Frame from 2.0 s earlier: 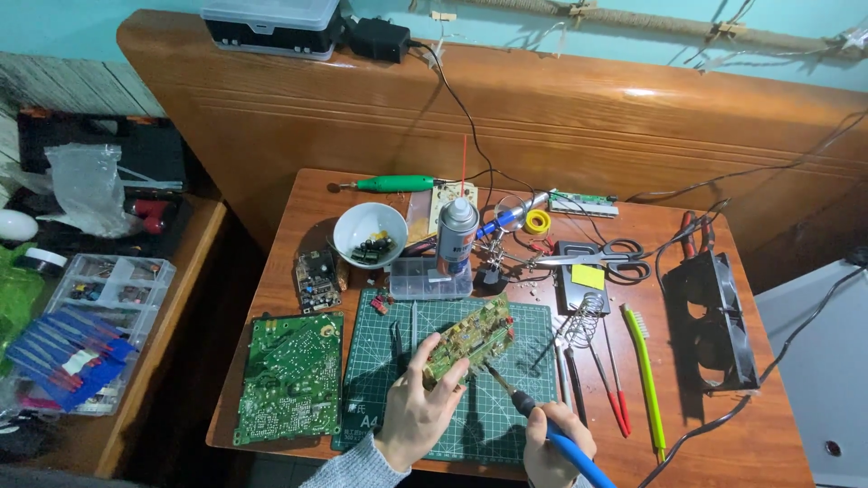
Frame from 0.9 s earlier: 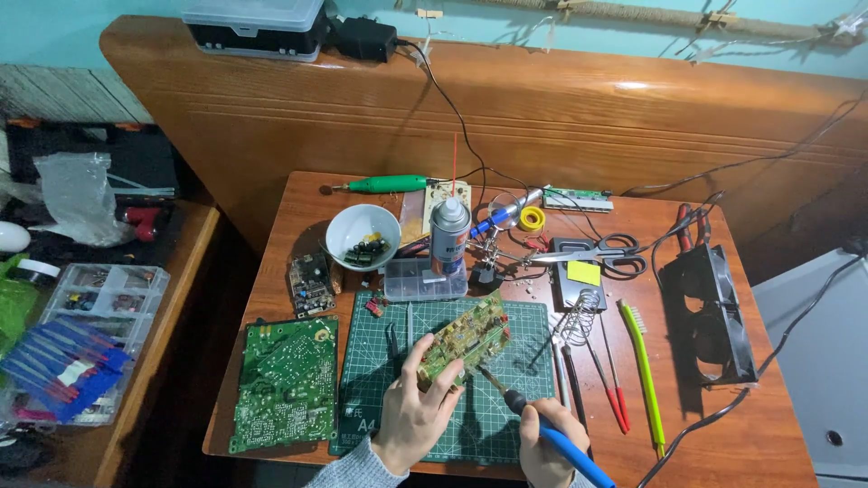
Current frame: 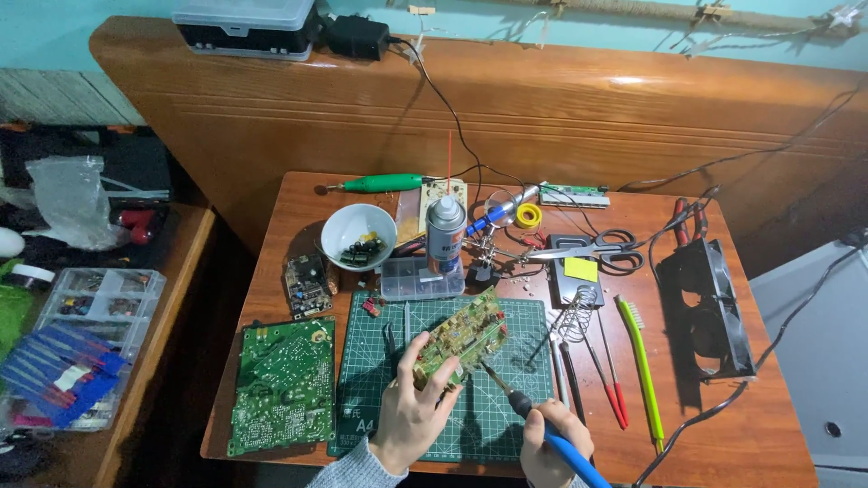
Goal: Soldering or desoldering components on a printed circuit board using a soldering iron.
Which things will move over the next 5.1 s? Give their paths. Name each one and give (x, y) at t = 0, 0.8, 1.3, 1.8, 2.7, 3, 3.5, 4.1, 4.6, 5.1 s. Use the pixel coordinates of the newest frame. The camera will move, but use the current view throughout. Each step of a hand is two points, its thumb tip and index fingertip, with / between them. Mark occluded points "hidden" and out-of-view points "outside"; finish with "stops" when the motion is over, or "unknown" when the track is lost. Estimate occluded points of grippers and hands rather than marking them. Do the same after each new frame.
left hand: (458, 387)/(454, 364) (460, 388)/(444, 352) (455, 384)/(450, 349) (454, 383)/(450, 348) (455, 383)/(445, 343) (455, 384)/(438, 335) (463, 389)/(434, 331) (461, 389)/(455, 356) (462, 390)/(460, 361) (459, 386)/(466, 366)

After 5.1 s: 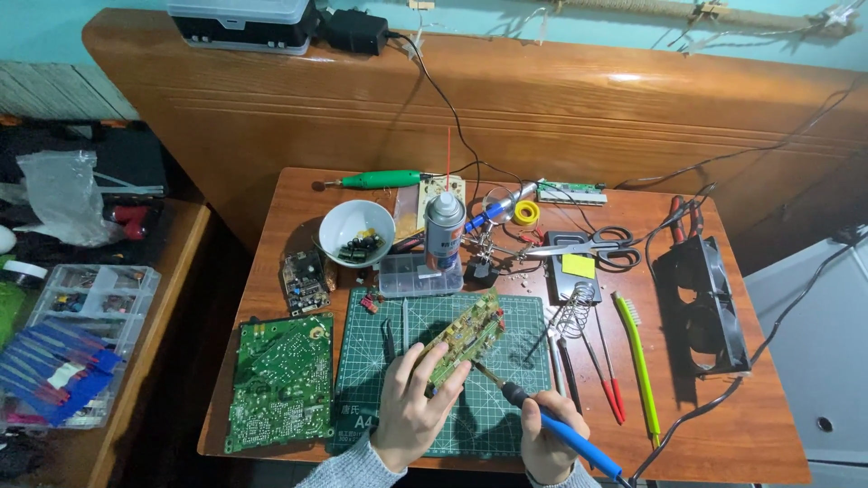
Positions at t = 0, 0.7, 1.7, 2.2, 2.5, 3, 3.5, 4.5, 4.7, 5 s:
blue-handled soldering iron: (541, 416) (542, 417) (544, 421) (543, 417) (543, 420) (538, 419) (538, 422) (539, 435) stops
left hand: (457, 382)/(465, 362) (456, 382)/(465, 362) (460, 385)/(462, 359) (461, 384)/(462, 359) (458, 384)/(464, 361) (459, 384)/(462, 360) (460, 384)/(460, 359) (469, 391)/(445, 352) stops
right hand: (532, 402)/(535, 400) (534, 403)/(535, 401) (536, 403)/(537, 404) (536, 400)/(534, 404) (535, 405)/(537, 403) (527, 404)/(529, 401) (526, 407)/(527, 407) (532, 426)/(532, 423) (526, 421)/(527, 422) (525, 418)/(525, 420)

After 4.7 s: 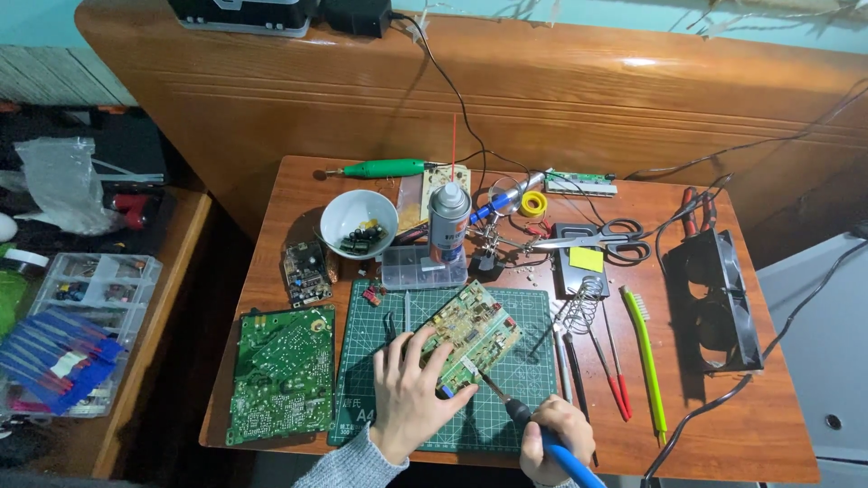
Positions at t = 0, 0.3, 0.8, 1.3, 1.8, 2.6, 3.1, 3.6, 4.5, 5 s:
blue-handled soldering iron: (541, 432) (540, 432) (542, 431) (554, 427) (549, 419) stops
right hand: (531, 418)/(532, 419) (530, 416)/(530, 417) (532, 416)/(532, 416) (549, 411)/(550, 410) (541, 400)/(542, 405) (544, 403)/(545, 405) (541, 398)/(542, 403) (549, 401)/(546, 408) (543, 394)/(542, 403) (542, 396)/(540, 404)

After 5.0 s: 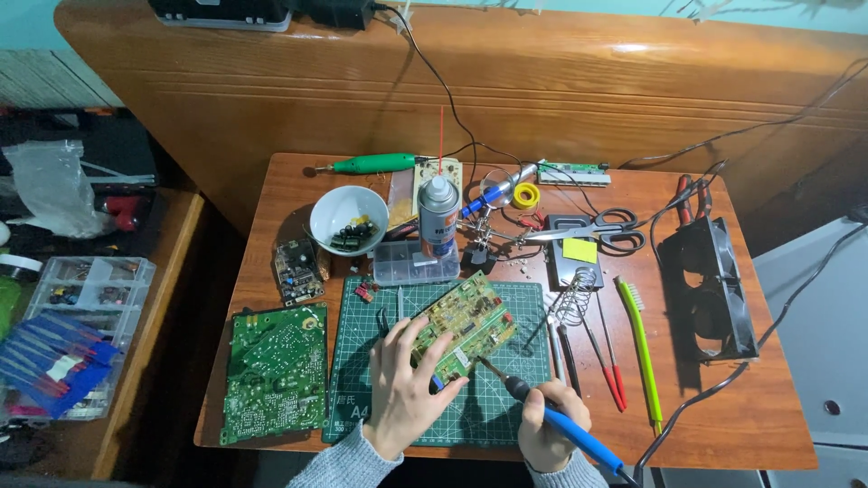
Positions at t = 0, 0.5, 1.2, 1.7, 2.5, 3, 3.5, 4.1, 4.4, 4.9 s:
right hand: (534, 389)/(533, 397) (542, 396)/(542, 401) (536, 387)/(537, 395) (536, 388)/(537, 396) (538, 387)/(539, 391) (549, 398)/(551, 401) (549, 385)/(548, 391) (540, 389)/(540, 390) (543, 394)/(543, 396) (531, 396)/(535, 394)

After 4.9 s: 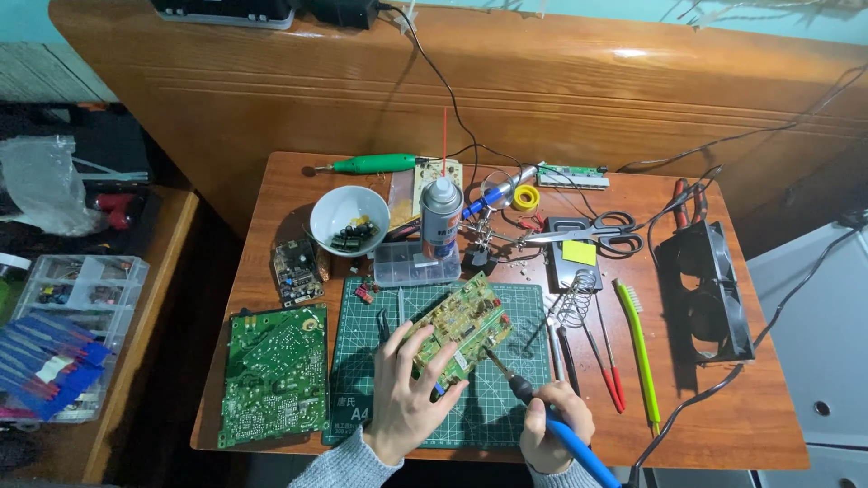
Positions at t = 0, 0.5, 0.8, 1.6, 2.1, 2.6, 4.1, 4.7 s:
left hand: (467, 380)/(451, 345) (466, 380)/(451, 344) (465, 380)/(451, 342) (466, 392)/(449, 331) (463, 397)/(451, 333) (463, 400)/(450, 333) (469, 395)/(451, 339) (469, 394)/(450, 338)
right hand: (534, 398)/(537, 396) (534, 398)/(536, 396) (537, 397)/(538, 396) (545, 400)/(544, 402) (546, 400)/(542, 400) (552, 405)/(546, 409) (540, 398)/(541, 406) (545, 397)/(542, 405)

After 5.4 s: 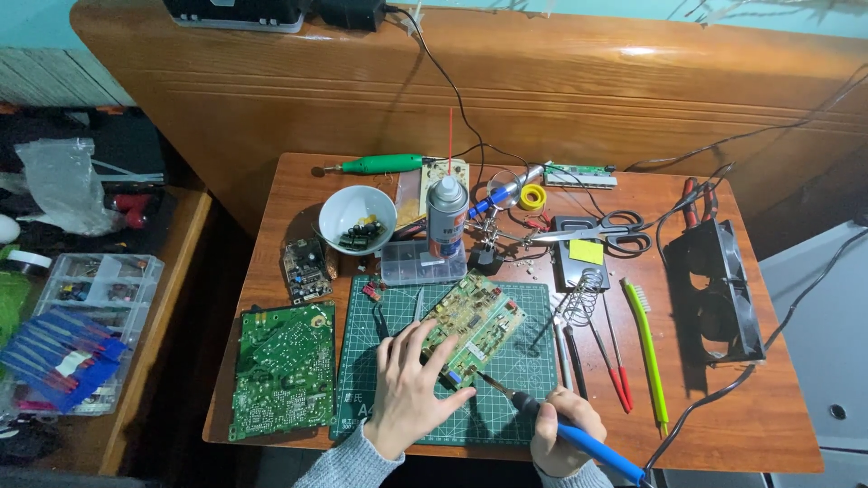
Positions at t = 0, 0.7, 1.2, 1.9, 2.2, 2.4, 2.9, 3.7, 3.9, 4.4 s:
right hand: (546, 401)/(544, 408) (539, 397)/(540, 405) (547, 392)/(544, 413) (549, 396)/(546, 402) (550, 395)/(547, 402) (549, 395)/(546, 400) (554, 404)/(551, 408) (537, 417)/(535, 422) stops

